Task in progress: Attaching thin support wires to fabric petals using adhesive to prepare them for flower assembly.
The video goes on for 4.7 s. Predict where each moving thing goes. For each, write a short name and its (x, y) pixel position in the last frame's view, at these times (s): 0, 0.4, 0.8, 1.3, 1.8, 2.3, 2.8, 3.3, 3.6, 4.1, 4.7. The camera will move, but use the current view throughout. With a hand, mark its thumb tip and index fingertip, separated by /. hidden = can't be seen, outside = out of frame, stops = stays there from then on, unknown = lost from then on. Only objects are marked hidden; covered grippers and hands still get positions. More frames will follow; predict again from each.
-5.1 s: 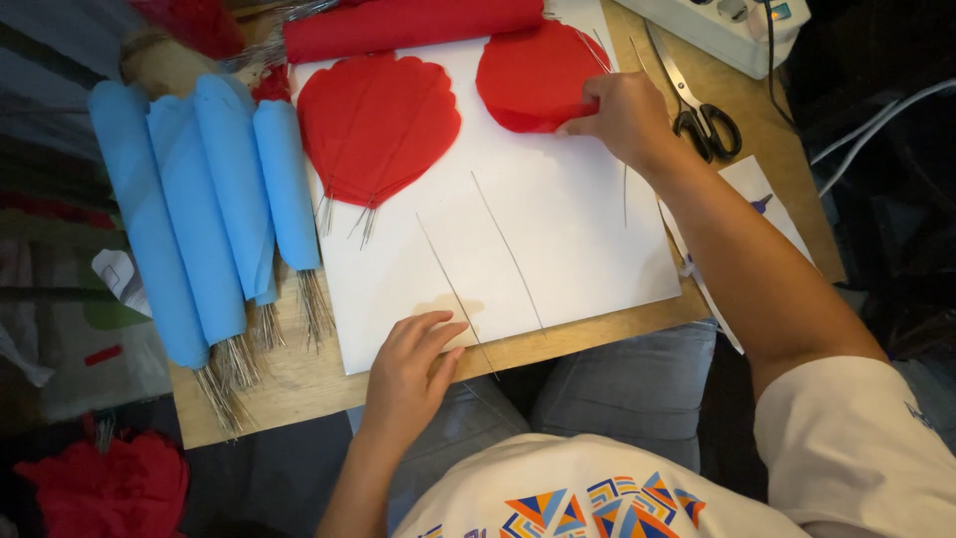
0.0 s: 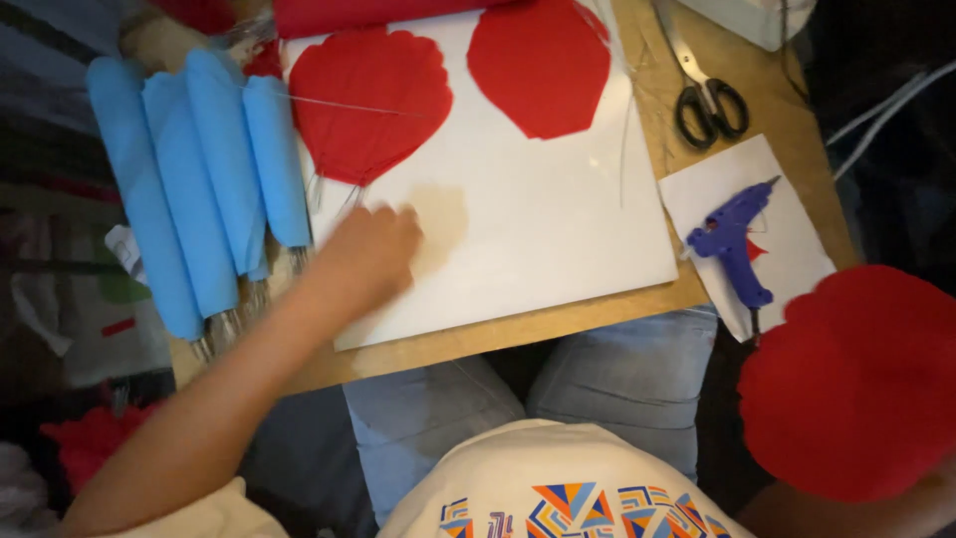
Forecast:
red scalloped fabric petal: hidden (844, 297) (829, 301) (535, 225) (476, 259) (487, 228) stops
thin metal support wire: (356, 106) (356, 106) (356, 106) (356, 106) (356, 106) (356, 106) (356, 106) (351, 105) (402, 123) (526, 168) (506, 261)
left hand: (398, 259)/(396, 245) (327, 118)/(309, 110) (582, 135)/(556, 70) (490, 96)/(472, 54) (495, 301)/(469, 251) (492, 286)/(453, 230) (451, 273)/(437, 245) (446, 275)/(436, 250) (442, 277)/(436, 252) (449, 270)/(446, 246) (525, 296)/(527, 275)

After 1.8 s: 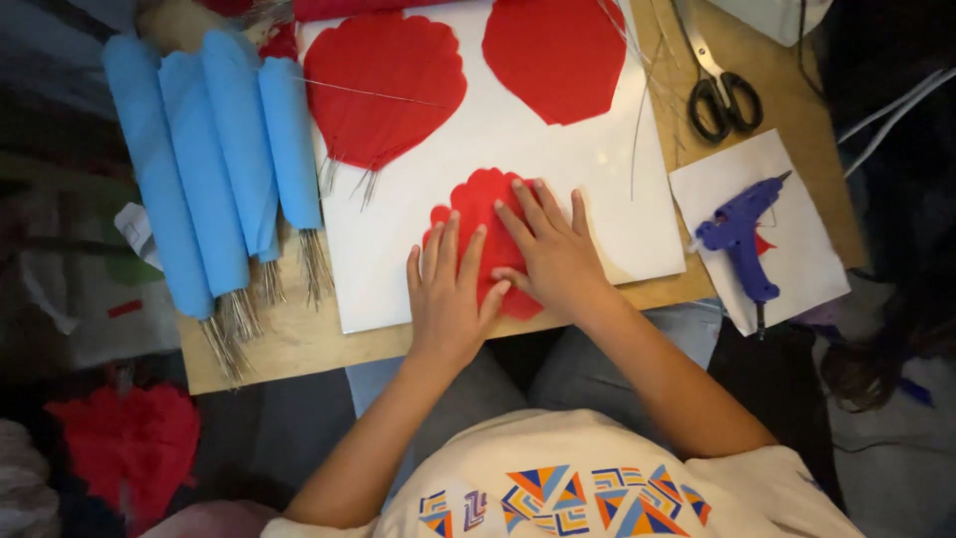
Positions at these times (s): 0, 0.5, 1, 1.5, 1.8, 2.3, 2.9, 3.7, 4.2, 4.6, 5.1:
red scalloped fabric petal: (487, 239) (499, 207) stops
thin metal support wire: (366, 93) (366, 93) (366, 93) (367, 82) (419, 99) (544, 142) (523, 230) (547, 268) (533, 291) (530, 279) (537, 274)
left hand: (505, 280)/(481, 229) (502, 266)/(465, 209) (461, 252)/(449, 224) (457, 254)/(448, 229) (453, 255)/(448, 230) (463, 245)/(460, 221) (541, 265)/(543, 246) (493, 257)/(476, 218) (518, 247)/(523, 233) (527, 258)/(532, 250) (532, 250)/(535, 239)
right hand: (498, 271)/(499, 206) (577, 213)/(602, 160) (482, 121)/(478, 109) (422, 98)/(416, 103) (491, 47)/(482, 58) (562, 202)/(564, 192) (550, 299)/(550, 292) (561, 330)/(565, 324) (554, 344)/(554, 336) (552, 340)/(550, 321) (559, 336)/(557, 315)

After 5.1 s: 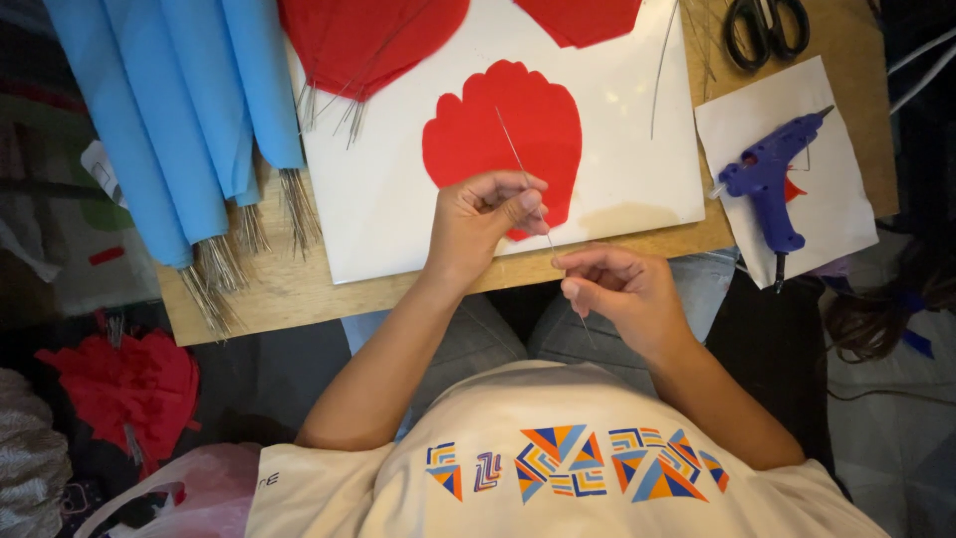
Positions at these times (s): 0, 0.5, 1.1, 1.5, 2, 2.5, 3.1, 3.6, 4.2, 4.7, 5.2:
thin metal support wire: (542, 221) (537, 217) (538, 211) (525, 231) (532, 223) (524, 223) (498, 190) (491, 185) stops
left hand: (537, 194)/(541, 182) (545, 217)/(543, 177) (549, 237)/(540, 170) (503, 177)/(510, 176) (492, 166)/(516, 168) (490, 159)/(495, 131) (477, 194)/(457, 150) (480, 192)/(455, 147) (480, 193)/(455, 146) (481, 193)/(457, 144) (479, 193)/(463, 148)
right hand: (564, 289)/(562, 266) (556, 280)/(553, 258) (555, 272)/(549, 252) (546, 285)/(540, 265) (549, 279)/(544, 259) (543, 280)/(539, 261) (525, 236)/(518, 221) (512, 223)/(506, 212) stops

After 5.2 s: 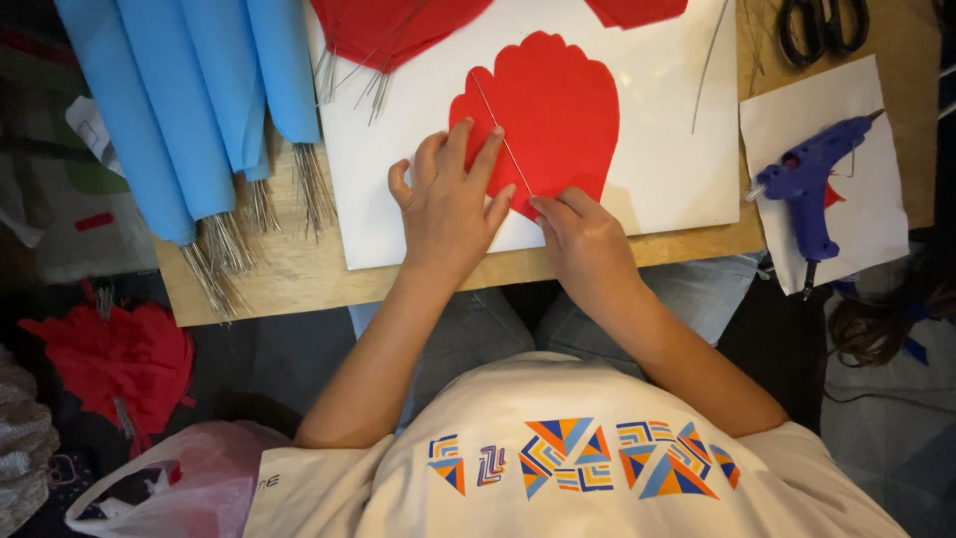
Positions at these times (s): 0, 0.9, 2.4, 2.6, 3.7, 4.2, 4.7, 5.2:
thin metal support wire: (523, 176) (530, 191) (574, 144) (575, 143) (581, 149) (583, 150) (590, 149) (555, 142)
left hand: (511, 184)/(497, 135) (520, 190)/(499, 135) (577, 181)/(560, 103) (576, 181)/(561, 103) unknown
right hand: (541, 219)/(535, 207) (561, 270)/(570, 270) (606, 230)/(598, 215) (606, 231)/(599, 215) (610, 237)/(611, 235) (610, 237)/(611, 235) (612, 247)/(614, 233) (595, 264)/(599, 240)

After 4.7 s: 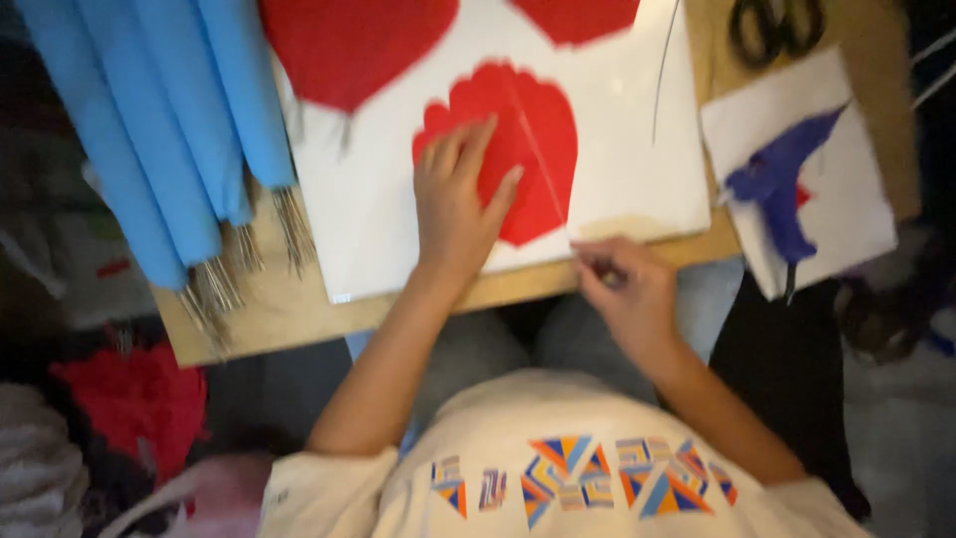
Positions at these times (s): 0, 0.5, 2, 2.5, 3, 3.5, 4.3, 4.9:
thin metal support wire: (544, 175) (505, 172) (525, 186) (575, 159) (554, 160) (535, 161) (542, 169) (545, 176)
left hand: (517, 172)/(495, 121) (506, 164)/(514, 159) (530, 209)/(533, 190) (509, 183)/(499, 135) (510, 160)/(491, 113) (515, 166)/(497, 121) stops
right hand: (576, 267)/(574, 254) (557, 285)/(557, 262) (580, 248)/(580, 234) (589, 221)/(593, 207) (788, 198)/(807, 192) (564, 219)/(558, 200) (559, 211)/(555, 196) (559, 213)/(553, 197)

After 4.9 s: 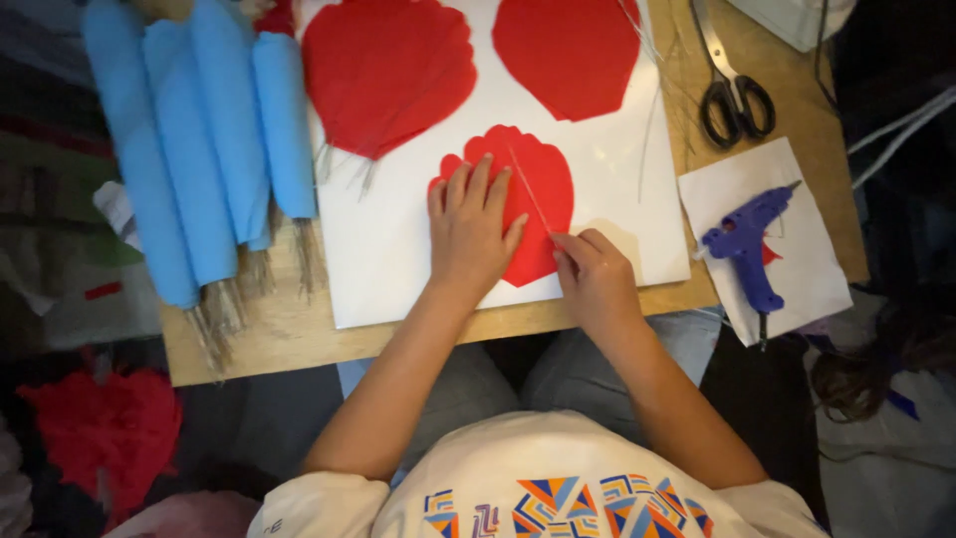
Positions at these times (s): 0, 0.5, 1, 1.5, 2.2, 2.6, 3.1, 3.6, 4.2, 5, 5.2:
thin metal support wire: (544, 220) (534, 196) (542, 213) (542, 213) (542, 213) (542, 213) (542, 213) (545, 225) (540, 213) (540, 225) (541, 225)
left hand: (525, 211)/(509, 166) (11, 241)/outside (515, 244)/(513, 200) (530, 243)/(521, 192) (527, 238)/(520, 195) (520, 235)/(516, 200) (479, 273)/(487, 251) (540, 220)/(514, 163) (542, 215)/(514, 156) stops
right hand: (558, 252)/(554, 237) (559, 243)/(555, 219) (583, 243)/(577, 226) (587, 234)/(579, 226) (593, 238)/(585, 230) (589, 242)/(580, 233) (594, 272)/(589, 264) (580, 300)/(580, 291) (576, 300)/(573, 286) (574, 295)/(573, 285) (574, 293)/(570, 278)

